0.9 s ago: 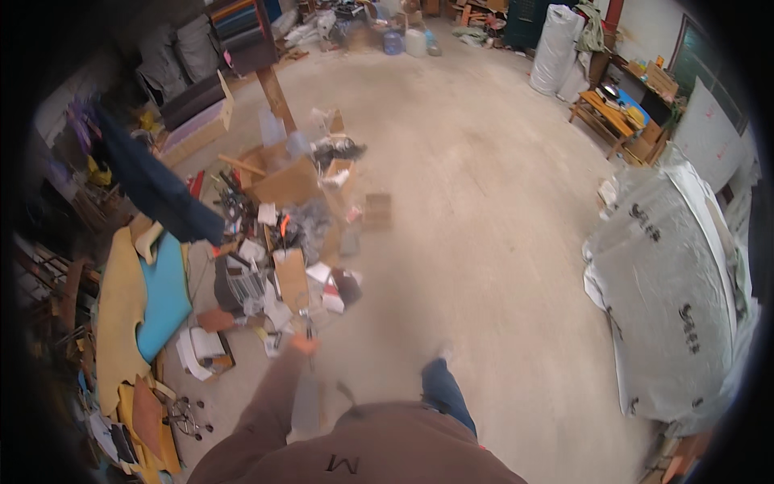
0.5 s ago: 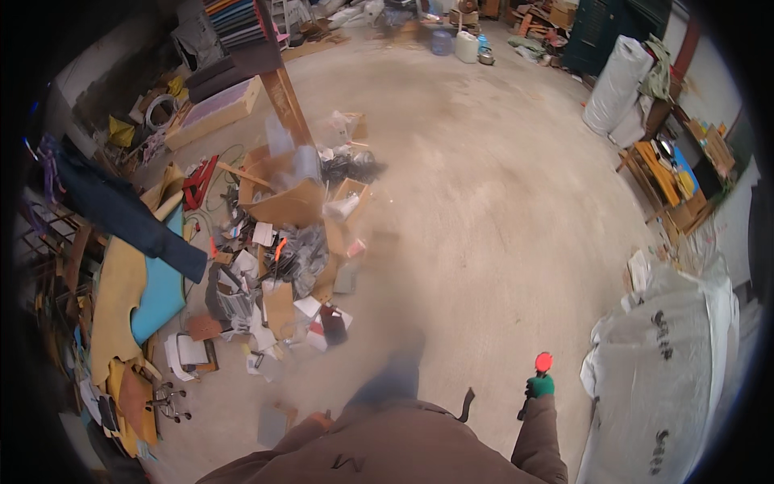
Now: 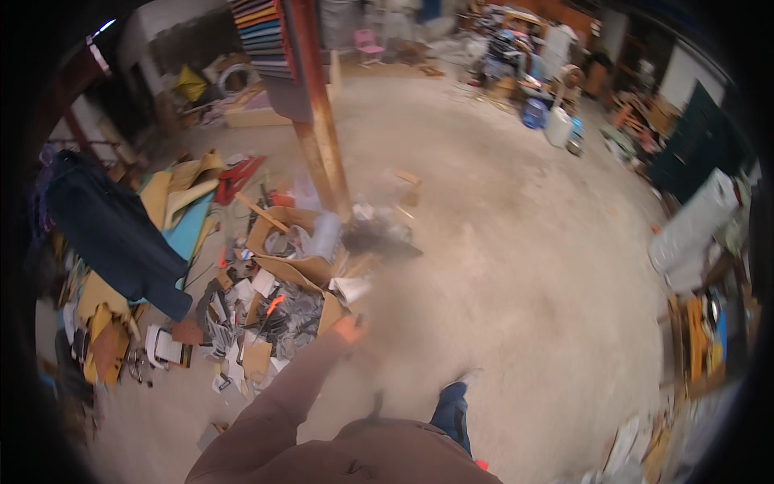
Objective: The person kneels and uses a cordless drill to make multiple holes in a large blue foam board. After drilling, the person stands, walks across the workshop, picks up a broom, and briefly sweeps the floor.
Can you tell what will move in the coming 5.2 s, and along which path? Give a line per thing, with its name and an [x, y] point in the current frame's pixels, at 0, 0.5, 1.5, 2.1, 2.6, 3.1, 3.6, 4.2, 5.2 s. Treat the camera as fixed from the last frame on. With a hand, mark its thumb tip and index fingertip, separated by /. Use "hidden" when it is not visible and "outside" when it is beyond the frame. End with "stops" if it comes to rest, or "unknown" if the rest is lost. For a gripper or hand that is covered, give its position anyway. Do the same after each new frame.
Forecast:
red and black cordless drill: [481, 466] [570, 306] [510, 143] [433, 100] [369, 88] [325, 87] [290, 94] [259, 98] [198, 115]
black marker pen: [358, 323] [399, 367] [434, 187] [352, 123] [352, 139] [277, 138] [232, 123] [206, 116] hidden
left hand: [362, 333]/[358, 330] [407, 352]/[399, 360] [431, 182]/[434, 187] [351, 120]/[352, 125] [348, 137]/[351, 142] [276, 135]/[277, 141] [232, 122]/[232, 124] [209, 114]/[207, 117] [235, 114]/[235, 116]
right hand: [469, 467]/[470, 466] [559, 315]/[561, 312] [506, 149]/[507, 148] [434, 104]/[434, 104] [370, 90]/[370, 91] [326, 88]/[327, 90] [291, 94]/[291, 95] [256, 100]/[255, 101] [196, 113]/[196, 116]

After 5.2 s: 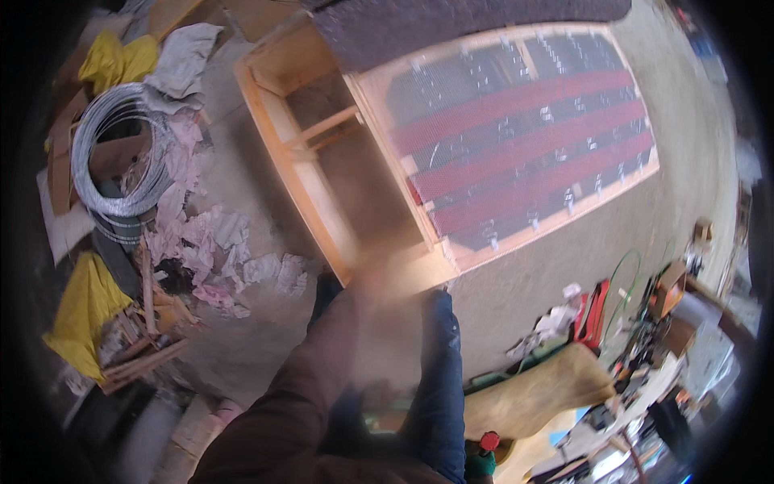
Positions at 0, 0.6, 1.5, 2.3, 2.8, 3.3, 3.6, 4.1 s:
red and black cordless drill: [486, 448] [443, 437] [453, 269] [475, 296] [491, 315] [514, 323] [510, 273] outside
black marker pen: hidden hidden [366, 303] [344, 333] [335, 284] [132, 181] [107, 281] [98, 109]
wooden sofa frame with gray backrest: [466, 133] [451, 139] [419, 113] [420, 143] [440, 137] [474, 123] [454, 81] outside
left hand: [387, 268]/[380, 263] [390, 264]/[381, 260] [383, 303]/[382, 285] [369, 303]/[374, 280] [345, 302]/[345, 283] [146, 214]/[183, 177] [106, 271]/[119, 223] [92, 92]/[113, 73]
right hand: [471, 454]/[476, 449] [430, 441]/[434, 438] [443, 267]/[440, 262] [454, 282]/[445, 275] [487, 316]/[482, 310] [510, 317]/[505, 309] [515, 267]/[515, 241] [259, 30]/outside

